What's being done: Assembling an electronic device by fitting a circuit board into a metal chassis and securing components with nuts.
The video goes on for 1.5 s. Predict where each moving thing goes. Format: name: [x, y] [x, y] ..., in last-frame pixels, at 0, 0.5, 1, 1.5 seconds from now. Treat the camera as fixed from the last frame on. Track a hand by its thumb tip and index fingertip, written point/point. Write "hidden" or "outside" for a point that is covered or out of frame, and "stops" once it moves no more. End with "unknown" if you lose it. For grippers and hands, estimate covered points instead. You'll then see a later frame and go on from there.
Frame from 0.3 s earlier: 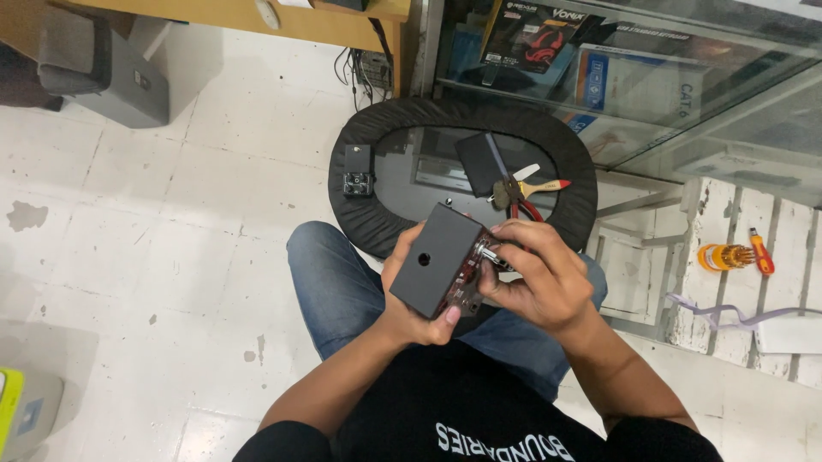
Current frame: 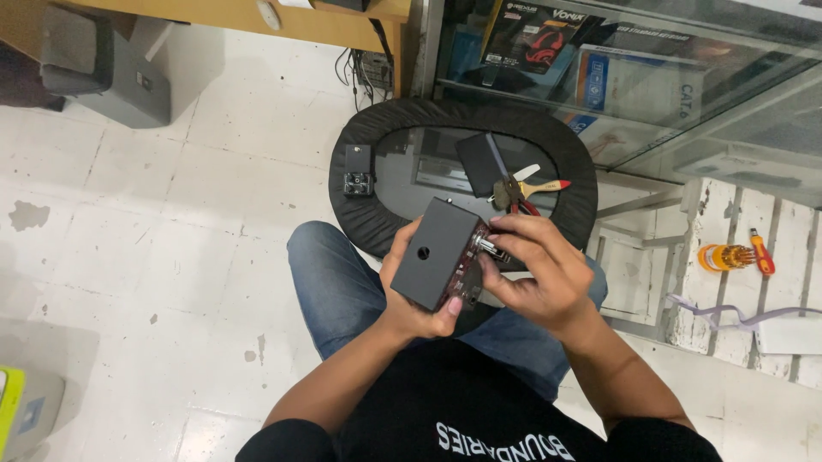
left hand: [458, 302]/[427, 218] [464, 306]/[434, 220] [476, 312]/[447, 225] [469, 302]/[438, 217]
right hand: [478, 241]/[491, 238] [483, 251]/[512, 265] [492, 245]/[530, 258] [487, 242]/[517, 263]

